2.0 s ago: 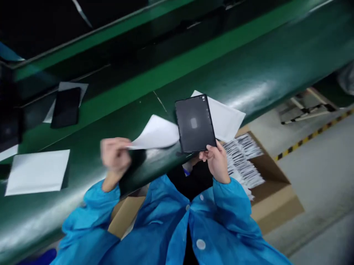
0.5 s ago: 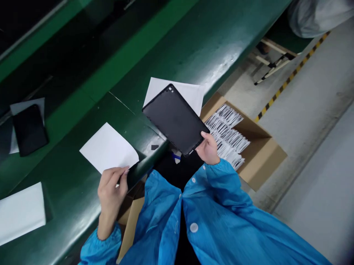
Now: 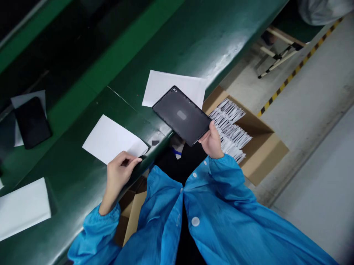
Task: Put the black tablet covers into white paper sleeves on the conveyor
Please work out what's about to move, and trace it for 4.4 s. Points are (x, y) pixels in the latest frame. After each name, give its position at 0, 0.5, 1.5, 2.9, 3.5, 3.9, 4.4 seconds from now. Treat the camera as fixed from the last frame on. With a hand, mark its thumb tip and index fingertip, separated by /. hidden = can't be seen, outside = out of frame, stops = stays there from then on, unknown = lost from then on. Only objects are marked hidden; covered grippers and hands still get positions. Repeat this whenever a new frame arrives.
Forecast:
black tablet cover: (182, 116) (178, 116) (171, 153) hidden hidden hidden hidden
white paper sleeve: (113, 142) (114, 146) (132, 139) (182, 89) stops
black tablet cover: (33, 122) (33, 122) (33, 122) (44, 111) (148, 104) (173, 114) (184, 118)
white paper sleeve: (32, 96) (32, 96) (32, 96) (22, 119) (62, 107) (69, 104) (109, 129)
left hand: (138, 157)/(134, 164) (137, 153)/(136, 151) (153, 154)/(157, 155) (55, 123)/(65, 121) (112, 115)/(104, 112) (97, 104)/(102, 113) (134, 147)/(135, 149)
right hand: (212, 120)/(197, 127) (193, 135)/(196, 124) (168, 164)/(170, 148) (169, 124)/(175, 121) (171, 117)/(173, 106) (194, 122)/(190, 118) (204, 124)/(199, 121)

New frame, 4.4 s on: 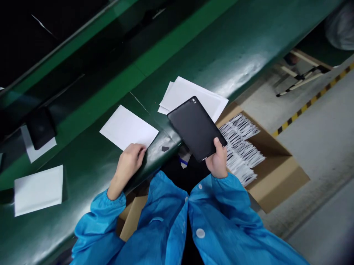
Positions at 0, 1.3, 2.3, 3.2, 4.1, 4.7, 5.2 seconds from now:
black tablet cover: (197, 129) (198, 128) (194, 135) (181, 157) hidden hidden hidden
white paper sleeve: (128, 130) (135, 147) (127, 145) (122, 147) (155, 157) (169, 152) (171, 151)
black tablet cover: (40, 128) (40, 128) (40, 128) (40, 128) (40, 128) (75, 105) (80, 107)
white paper sleeve: (34, 149) (34, 149) (34, 149) (34, 149) (34, 149) (60, 118) (57, 119)
left hand: (145, 149)/(145, 151) (157, 163)/(157, 160) (146, 150)/(144, 153) (148, 147)/(147, 146) (175, 171)/(173, 171) (78, 130)/(74, 125) (84, 118)/(79, 125)
right hand: (216, 137)/(211, 133) (212, 146)/(216, 132) (209, 150)/(210, 138) (193, 170)/(197, 159) (178, 162)/(183, 155) (187, 148)/(184, 141) (191, 142)/(194, 144)

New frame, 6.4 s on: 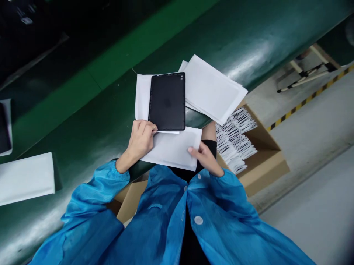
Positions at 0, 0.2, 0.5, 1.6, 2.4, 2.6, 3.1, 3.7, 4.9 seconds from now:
white paper sleeve: (173, 148) (178, 143) (228, 87) (222, 88) stops
black tablet cover: (167, 102) (159, 99) (124, 109) (176, 94) (190, 113) (199, 113) (205, 114) (202, 115) (188, 136)
white paper sleeve: (143, 98) (135, 98) (100, 111) (89, 123) (126, 132) (120, 131) (123, 133) (121, 145) (123, 145)
left hand: (151, 130)/(154, 132) (141, 128)/(140, 128) (121, 136)/(123, 135) (64, 131)/(72, 133) (123, 131)/(120, 127) (153, 144)/(153, 138) (149, 141)/(148, 146) (149, 138)/(146, 143) (148, 142)/(147, 145)
right hand: (191, 145)/(190, 144) (194, 145)/(194, 146) (241, 104)/(240, 110) (199, 116)/(197, 113) (216, 122)/(208, 116) (220, 124)/(212, 123) (213, 134)/(212, 132) (204, 137)/(207, 133) (206, 143)/(207, 132)

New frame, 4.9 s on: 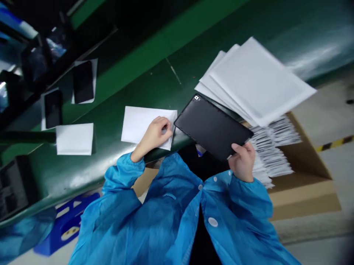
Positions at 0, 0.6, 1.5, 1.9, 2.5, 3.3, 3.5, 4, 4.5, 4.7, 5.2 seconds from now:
black tablet cover: (213, 127) (201, 141) hidden hidden hidden hidden hidden hidden hidden hidden hidden
white paper sleeve: (147, 127) (147, 123) (198, 128) (217, 115) (262, 86) stops
black tablet cover: (83, 82) (83, 82) (83, 82) (90, 75) (112, 80) (167, 99) (173, 97) (176, 100) (198, 94) stops
white paper sleeve: (95, 72) (95, 72) (95, 72) (101, 62) (119, 68) (185, 80) (192, 82) (194, 84) (122, 128) (116, 127) (140, 130)
left hand: (169, 129)/(167, 131) (167, 130)/(166, 132) (155, 116)/(155, 117) (101, 96)/(98, 97) (131, 93)/(133, 96) (181, 129)/(181, 129) (178, 129)/(181, 129) (171, 129)/(174, 130) (86, 123)/(89, 129) (96, 113)/(95, 118) (145, 134)/(142, 133)
right hand: (230, 142)/(233, 131) (212, 151)/(214, 146) (205, 144)/(210, 147) unknown

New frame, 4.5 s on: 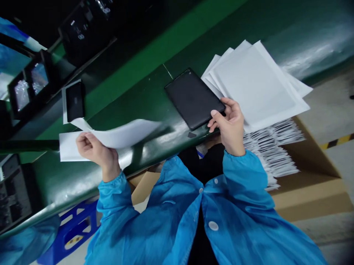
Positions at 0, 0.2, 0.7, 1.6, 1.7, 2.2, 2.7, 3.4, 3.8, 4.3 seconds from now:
black tablet cover: (194, 99) (195, 99) (194, 98) (198, 106) (200, 106) (211, 112) (200, 111) (205, 130) (205, 134) (188, 149)
white paper sleeve: (123, 135) (117, 134) (139, 136) (136, 134) (137, 134) (142, 131) (143, 131) (146, 123) (145, 122) (151, 115)
left hand: (88, 131)/(92, 137) (98, 121)/(96, 125) (145, 139)/(142, 138) (157, 141)/(155, 146) (156, 141)/(155, 145) (158, 140)/(160, 141) (159, 140)/(162, 139) (166, 135)/(169, 133) (163, 129)/(166, 128) (168, 132)/(172, 132)
right hand: (212, 110)/(218, 99) (212, 110)/(219, 98) (209, 113)/(219, 98) (214, 122)/(217, 115) (217, 127)/(221, 120) (217, 135)/(221, 131) (212, 140)/(211, 131) (219, 149)/(220, 139) (218, 154)/(223, 142) (200, 163)/(202, 154)

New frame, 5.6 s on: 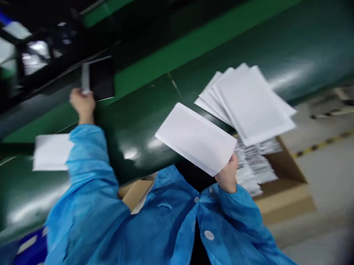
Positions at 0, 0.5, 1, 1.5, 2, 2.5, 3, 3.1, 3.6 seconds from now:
white paper sleeve: (196, 138) (262, 109) (256, 108) stops
black tablet cover: (101, 79) (100, 79) (109, 82) (169, 145) (197, 144) (201, 145) (208, 148) stops
white paper sleeve: (86, 78) (112, 75) (125, 79) (143, 155) (161, 141) (165, 138) (142, 141) (142, 142) (166, 141)
left hand: (119, 90)/(111, 94) (89, 96)/(84, 92) (104, 94)/(102, 97) (154, 151)/(156, 155) (140, 148)/(137, 150) (161, 161)/(164, 161) (149, 148)/(148, 149) (151, 150)/(151, 148) (143, 156)/(139, 156)
right hand: (211, 153)/(220, 147) (277, 132)/(284, 133) (222, 154)/(222, 154) (186, 151)/(191, 143) (209, 151)/(213, 147) (206, 154)/(208, 152) (215, 153)/(212, 150) stops

